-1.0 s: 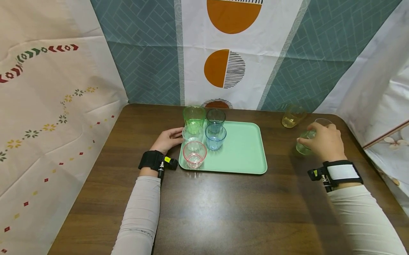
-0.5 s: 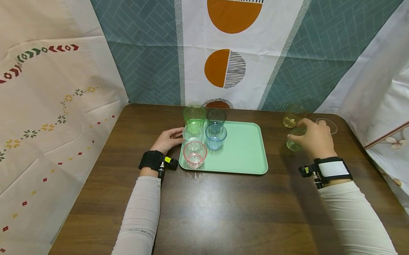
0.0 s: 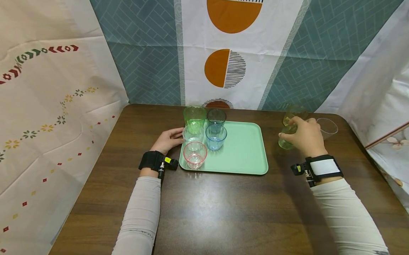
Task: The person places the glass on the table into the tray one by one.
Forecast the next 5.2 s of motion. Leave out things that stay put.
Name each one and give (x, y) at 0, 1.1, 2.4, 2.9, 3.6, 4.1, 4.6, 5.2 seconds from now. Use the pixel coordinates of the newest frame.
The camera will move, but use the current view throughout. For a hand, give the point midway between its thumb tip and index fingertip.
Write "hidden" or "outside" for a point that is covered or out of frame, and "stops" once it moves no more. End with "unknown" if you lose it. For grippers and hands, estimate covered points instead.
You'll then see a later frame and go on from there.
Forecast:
short green glass: (289, 137) (269, 137) (245, 145) (235, 147) (225, 151) (221, 155) (217, 155) (216, 155)
right hand: (284, 129) (261, 130) (237, 138) (226, 143) (217, 147) (211, 150) (207, 151) (207, 151)

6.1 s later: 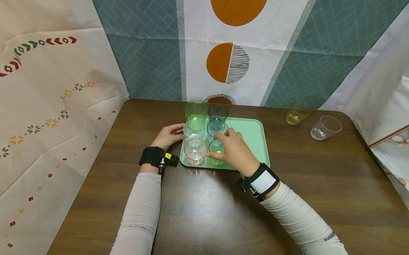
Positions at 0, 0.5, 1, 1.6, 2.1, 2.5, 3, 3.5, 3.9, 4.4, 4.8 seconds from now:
right hand: (208, 148) (214, 146) (235, 138) (271, 132) (289, 128) (300, 125) (312, 123) (318, 121) stops

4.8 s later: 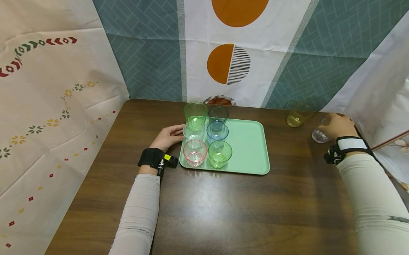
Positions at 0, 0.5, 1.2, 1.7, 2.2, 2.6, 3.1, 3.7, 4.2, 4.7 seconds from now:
clear colorless glass: (326, 130) (326, 131) (325, 132) (322, 132) (317, 133) (307, 131) (297, 129) (281, 125) (271, 121) (260, 119)
right hand: (322, 122) (322, 125) (319, 127) (316, 127) (310, 127) (301, 125) (291, 123) (276, 119) (265, 115) (255, 112)

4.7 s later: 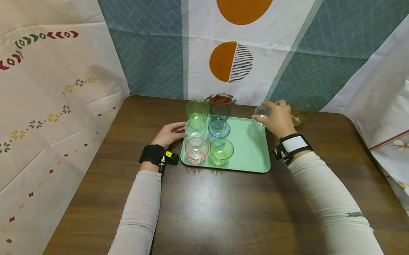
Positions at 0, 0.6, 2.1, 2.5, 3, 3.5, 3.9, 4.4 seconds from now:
clear colorless glass: (263, 117) (253, 118) (241, 119) stops
right hand: (257, 110) (247, 112) (235, 111) (235, 110) (234, 110) (235, 111) (235, 110) (243, 108)

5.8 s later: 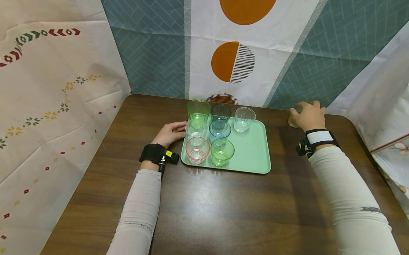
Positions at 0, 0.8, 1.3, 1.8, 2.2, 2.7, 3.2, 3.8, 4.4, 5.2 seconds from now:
tall yellow glass: (297, 118) (297, 118) (298, 115) (298, 115) (298, 115) (301, 115) (299, 117) (291, 123) (275, 130) (259, 135)
right hand: (294, 106) (300, 104) (297, 104) (296, 105) (296, 105) (297, 104) (293, 107) (282, 114) (267, 123) (251, 129)

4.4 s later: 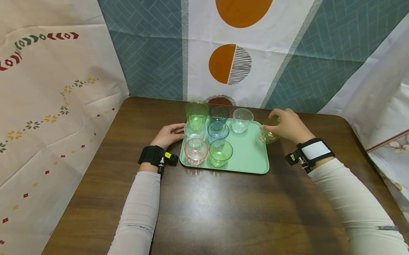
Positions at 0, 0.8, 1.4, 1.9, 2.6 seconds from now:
tall yellow glass: (272, 130) (256, 136) (247, 139) (242, 140) (240, 140)
right hand: (264, 123) (249, 130) (240, 132) (234, 135) (233, 135)

